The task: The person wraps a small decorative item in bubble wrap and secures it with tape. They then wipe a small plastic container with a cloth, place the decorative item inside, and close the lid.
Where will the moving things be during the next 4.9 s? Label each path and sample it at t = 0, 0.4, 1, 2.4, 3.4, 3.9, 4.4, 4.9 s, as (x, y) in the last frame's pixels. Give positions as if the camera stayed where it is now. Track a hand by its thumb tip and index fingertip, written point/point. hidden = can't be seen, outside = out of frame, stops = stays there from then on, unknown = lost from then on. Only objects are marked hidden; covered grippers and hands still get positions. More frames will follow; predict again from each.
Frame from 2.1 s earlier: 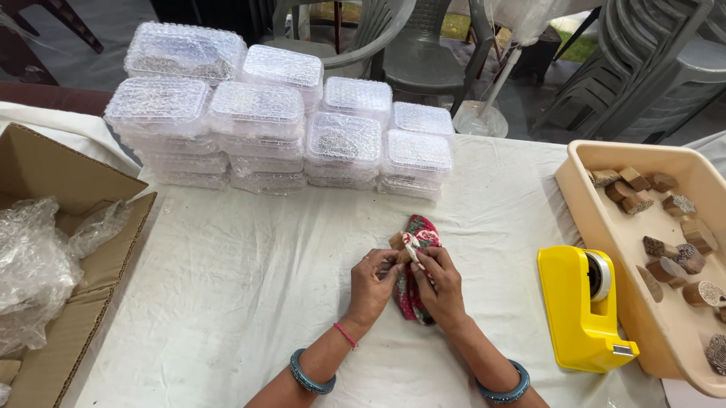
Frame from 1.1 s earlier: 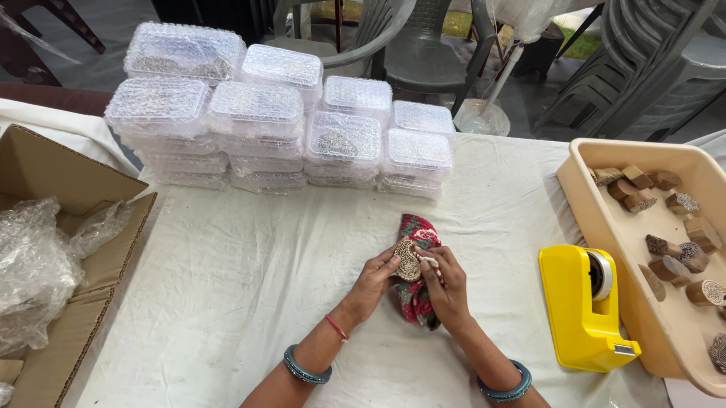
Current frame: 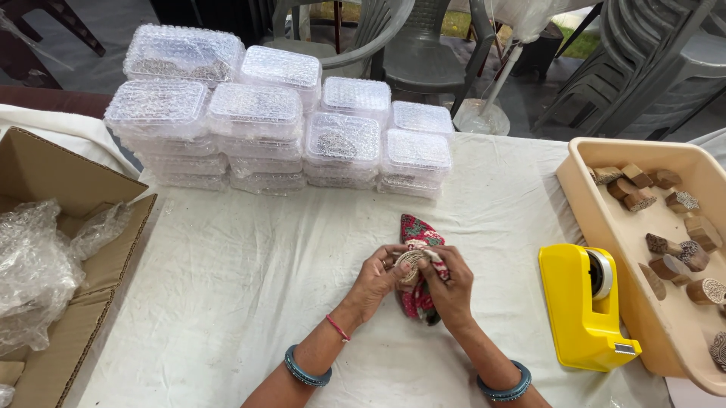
carved paisley wooden block: (408, 269) (405, 262) (401, 253) (389, 238) (367, 244) (390, 268) (409, 268) (392, 252)
red floral cloth: (420, 270) (420, 269) (424, 272) (424, 268) (380, 279) (417, 268) (431, 259) (433, 280)
left hand: (406, 263)/(408, 249) (405, 274)/(406, 249) (394, 259)/(390, 250) (383, 254)/(380, 230) (352, 240)/(384, 243) (381, 247)/(396, 268) (403, 263)/(414, 256) (388, 253)/(385, 243)
right hand: (416, 262)/(420, 250) (425, 259)/(423, 243) (438, 256)/(433, 243) (424, 266)/(429, 238) (392, 309)/(382, 283) (428, 293)/(413, 265) (430, 263)/(432, 240) (432, 287)/(435, 264)

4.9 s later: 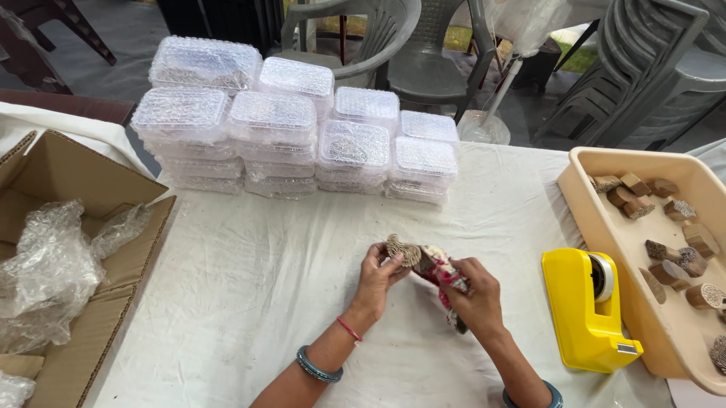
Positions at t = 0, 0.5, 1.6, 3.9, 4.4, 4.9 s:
carved paisley wooden block: (403, 253) (418, 258) (429, 267) hidden hidden (514, 244)
red floral cloth: (444, 281) (437, 265) (414, 314) hidden hidden (422, 266)
left hand: (400, 254)/(396, 245) (407, 256)/(416, 255) (410, 259)/(410, 240) outside outside outside
right hand: (442, 288)/(445, 265) (431, 268)/(440, 251) (435, 287)/(430, 255) unknown

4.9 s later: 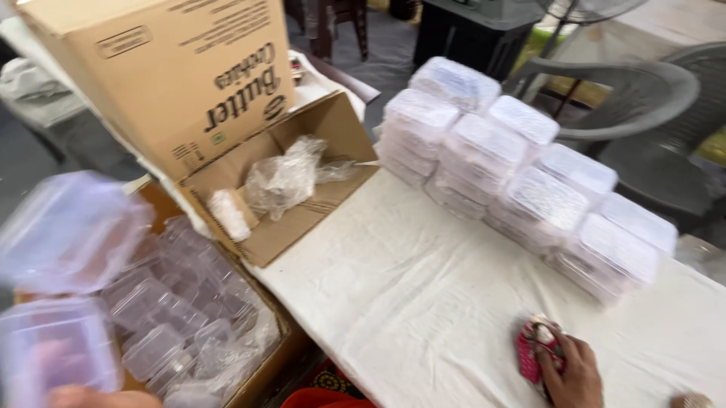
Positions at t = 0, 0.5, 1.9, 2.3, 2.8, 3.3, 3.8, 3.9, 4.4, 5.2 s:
red floral cloth: (538, 348) (574, 356) (541, 302) (538, 305) (512, 307) (552, 322) (525, 300) (519, 296) (548, 342) (545, 331)
small clear plastic container with hinged lid: (66, 295) (507, 326) (511, 324) (509, 320) (510, 325) (517, 326) (513, 326) (517, 329) (515, 317) (532, 306)
left hand: (119, 388)/(100, 371) (505, 293)/(499, 288) (499, 267)/(521, 285) (495, 261)/(521, 280) (494, 265)/(514, 289) (499, 268)/(521, 286) (500, 270)/(523, 294) (498, 267)/(520, 292) (502, 269)/(518, 277) (514, 285)/(534, 282)
right hand: (539, 350)/(551, 329) (582, 349)/(601, 333) (531, 300)/(544, 288) (535, 304)/(546, 288) (502, 320)/(499, 296) (544, 322)/(549, 311) (524, 300)/(534, 286) (508, 300)/(514, 283) (543, 336)/(540, 328) (517, 329)/(523, 313)

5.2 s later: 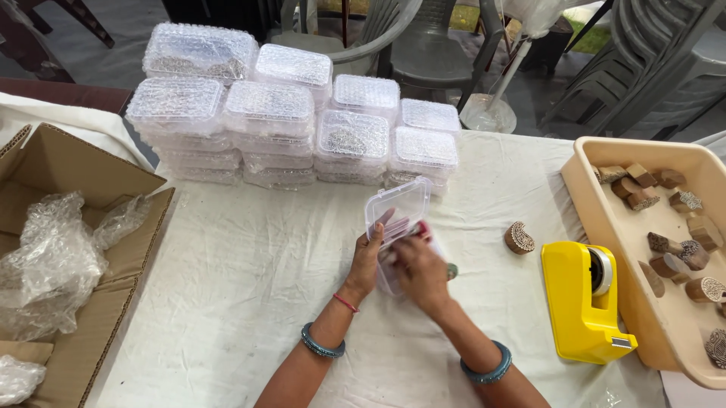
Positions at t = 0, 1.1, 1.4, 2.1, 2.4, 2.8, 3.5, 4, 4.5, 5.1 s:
red floral cloth: (422, 249) (424, 251) (420, 259) (431, 265) (415, 259) (415, 262) (450, 292) (393, 291) (453, 278) (438, 296)
small clear plastic container with hinged lid: (403, 235) (416, 237) (422, 241) (385, 228) (400, 232) (400, 232) (361, 216) (368, 224) (386, 228) (435, 297)
left hand: (380, 226)/(396, 212) (405, 230)/(412, 223) (413, 239)/(418, 235) (362, 219)/(374, 210) (383, 228)/(392, 218) (382, 225)/(394, 215) (333, 210)/(353, 203) (336, 222)/(355, 213) (353, 217)/(370, 223) (425, 257)/(435, 243)
right hand: (402, 261)/(399, 244) (421, 266)/(418, 251) (413, 272)/(417, 258) (436, 259)/(426, 241) (411, 257)/(412, 229) (422, 249)/(422, 239) (452, 286)/(442, 274) (410, 286)/(413, 267) (466, 262)/(465, 251) (418, 262)/(409, 262)

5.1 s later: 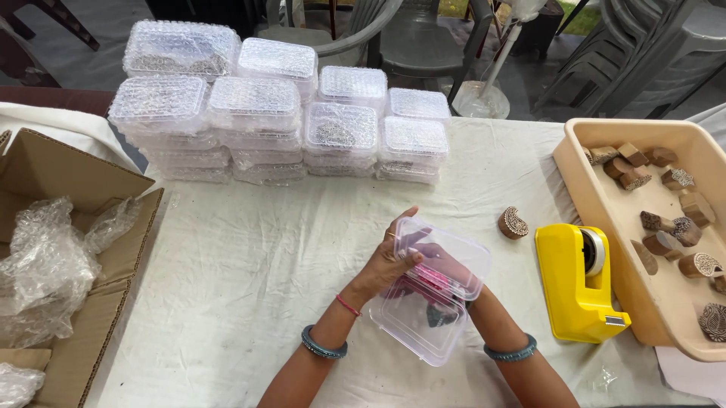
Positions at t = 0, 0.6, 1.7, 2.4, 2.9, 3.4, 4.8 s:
red floral cloth: (434, 289) (450, 276) (436, 259) (462, 274) (434, 308) (481, 281) (417, 284)
small clear plastic container with hinged lid: (430, 290) (402, 242) (408, 234) (408, 229) (421, 239) (421, 271) (412, 271)
left hand: (418, 251)/(428, 236) (387, 223)/(395, 217) (391, 245)/(390, 231) (389, 237)/(394, 223) (406, 244)/(409, 226) (396, 251)/(404, 224) (392, 259)/(380, 210)
right hand: (414, 256)/(405, 256) (452, 246)/(445, 240) (420, 289)/(412, 274) (473, 260)/(482, 245) (442, 271)/(427, 264) (481, 249)/(484, 237) (400, 283)/(390, 270)

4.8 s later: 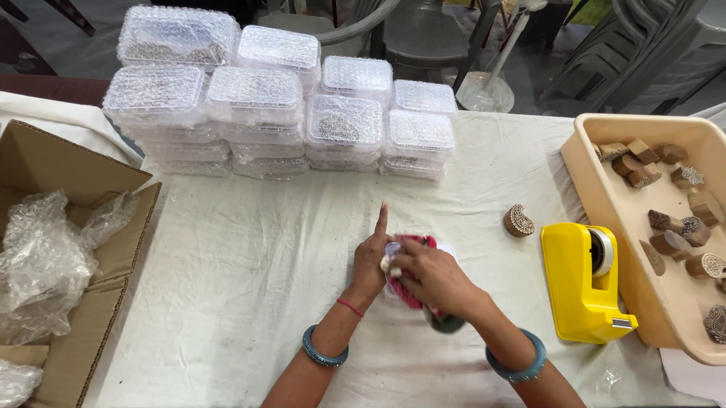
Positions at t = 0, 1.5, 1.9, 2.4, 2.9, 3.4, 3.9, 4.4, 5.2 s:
red floral cloth: (420, 280) (463, 280) (453, 289) (415, 262) (436, 247) (467, 263) (503, 290) (506, 283) (532, 302)
small clear plastic container with hinged lid: (415, 266) (413, 258) (400, 215) (390, 218) (403, 218) (415, 226) (423, 238) (421, 235) (427, 224)
left hand: (394, 253)/(383, 204) (400, 244)/(405, 229) (381, 226)/(388, 220) (398, 239)/(405, 239) (400, 242)/(404, 250) (393, 228)/(390, 232) (407, 215)/(400, 221) (401, 237)/(379, 210) (420, 262)/(398, 201)
right hand: (403, 278)/(393, 265) (462, 256)/(463, 247) (455, 274)/(458, 261) (408, 279)/(414, 264) (423, 263)/(418, 247) (481, 228)/(475, 226) (494, 271)/(502, 255) (492, 281)/(493, 247) (514, 232)/(534, 202)

